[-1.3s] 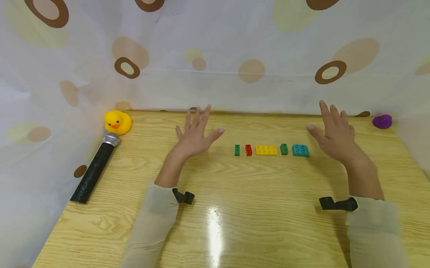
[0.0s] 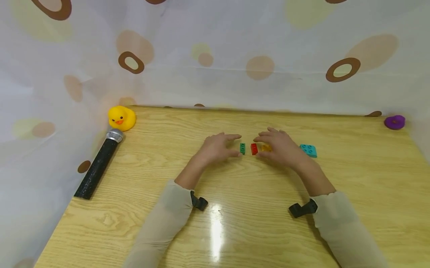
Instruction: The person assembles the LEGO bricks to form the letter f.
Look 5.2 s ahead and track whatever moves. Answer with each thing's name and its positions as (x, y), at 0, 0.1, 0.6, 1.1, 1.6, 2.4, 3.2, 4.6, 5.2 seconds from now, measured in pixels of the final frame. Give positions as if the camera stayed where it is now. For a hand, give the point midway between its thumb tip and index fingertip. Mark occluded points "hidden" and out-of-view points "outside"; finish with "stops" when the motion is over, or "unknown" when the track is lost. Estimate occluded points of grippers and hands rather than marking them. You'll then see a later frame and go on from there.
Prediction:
small red LEGO brick: (254, 149) (254, 149) (254, 149) (248, 146) (247, 146) (245, 147) stops
right hand: (259, 148) (258, 149) (257, 148) (252, 146) (250, 146) (248, 146) stops

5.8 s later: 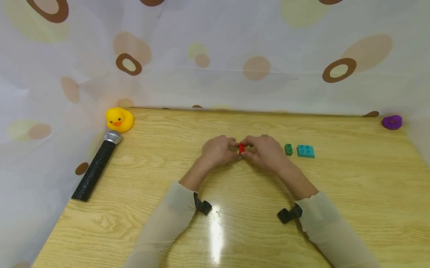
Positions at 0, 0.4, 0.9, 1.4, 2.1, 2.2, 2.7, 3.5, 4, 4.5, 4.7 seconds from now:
long yellow LEGO plate: hidden hidden (268, 151) (270, 150) (269, 147) (269, 145) (266, 140) (255, 143) (250, 148) stops
right hand: (246, 149) (246, 149) (263, 141) (274, 148) (275, 147) (274, 145) (271, 140) (261, 143) (256, 147) stops

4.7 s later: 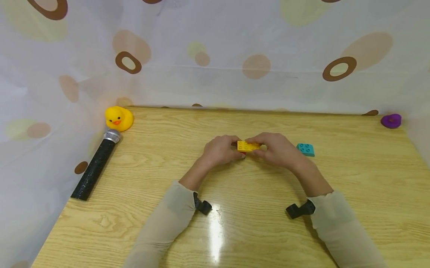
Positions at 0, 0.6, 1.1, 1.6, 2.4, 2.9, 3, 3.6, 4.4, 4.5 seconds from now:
small green LEGO brick: hidden hidden (288, 148) (288, 148) (288, 148) (288, 148) (288, 148) (288, 148) (275, 139) (272, 139)
right hand: (253, 146) (252, 146) (251, 147) (252, 148) (284, 131) (294, 134) (294, 136) (289, 147) (277, 139) (274, 139)

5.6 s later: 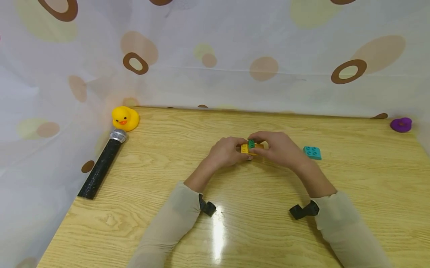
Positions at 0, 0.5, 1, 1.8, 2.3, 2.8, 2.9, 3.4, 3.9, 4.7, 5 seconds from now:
right hand: (253, 145) (253, 145) (252, 145) (253, 146) (252, 147) (252, 146) (252, 146) (265, 141) (306, 144) (311, 153) (309, 151)

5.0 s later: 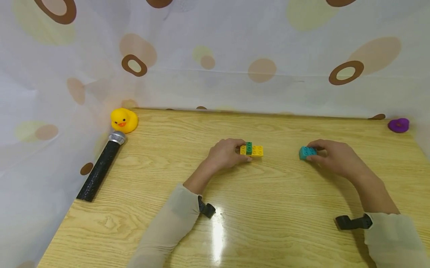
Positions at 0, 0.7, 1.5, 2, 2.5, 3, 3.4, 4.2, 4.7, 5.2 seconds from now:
turquoise LEGO brick: (308, 153) (287, 141) (257, 142) stops
right hand: (307, 151) (287, 140) (258, 143) (255, 145) stops

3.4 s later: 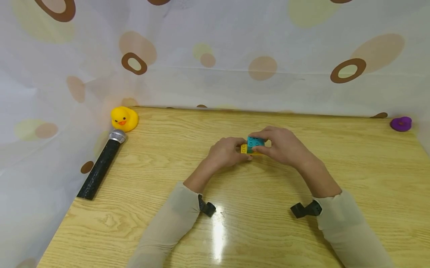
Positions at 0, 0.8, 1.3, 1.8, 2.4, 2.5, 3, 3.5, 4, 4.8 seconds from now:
small red LEGO brick: hidden hidden hidden hidden hidden hidden (255, 144) (255, 144) (255, 149) (252, 154)
long yellow LEGO plate: (251, 150) (252, 150) (252, 150) (252, 150) (256, 143) (257, 141) (259, 137) (259, 139) (259, 143) (255, 148)
small green LEGO brick: (250, 150) (250, 150) (250, 150) (250, 151) (254, 140) (254, 137) (255, 132) (256, 133) (255, 139) (252, 143)
turquoise LEGO brick: (256, 142) (256, 142) (256, 143) (256, 143) (259, 131) (260, 128) (261, 123) (262, 127) (260, 132) (257, 137)
left hand: (254, 149) (254, 150) (254, 151) (254, 152) (259, 139) (258, 136) (258, 131) (256, 128) (256, 135) (253, 141)
right hand: (256, 142) (256, 143) (256, 143) (255, 143) (262, 129) (264, 126) (269, 123) (270, 127) (268, 131) (266, 137)

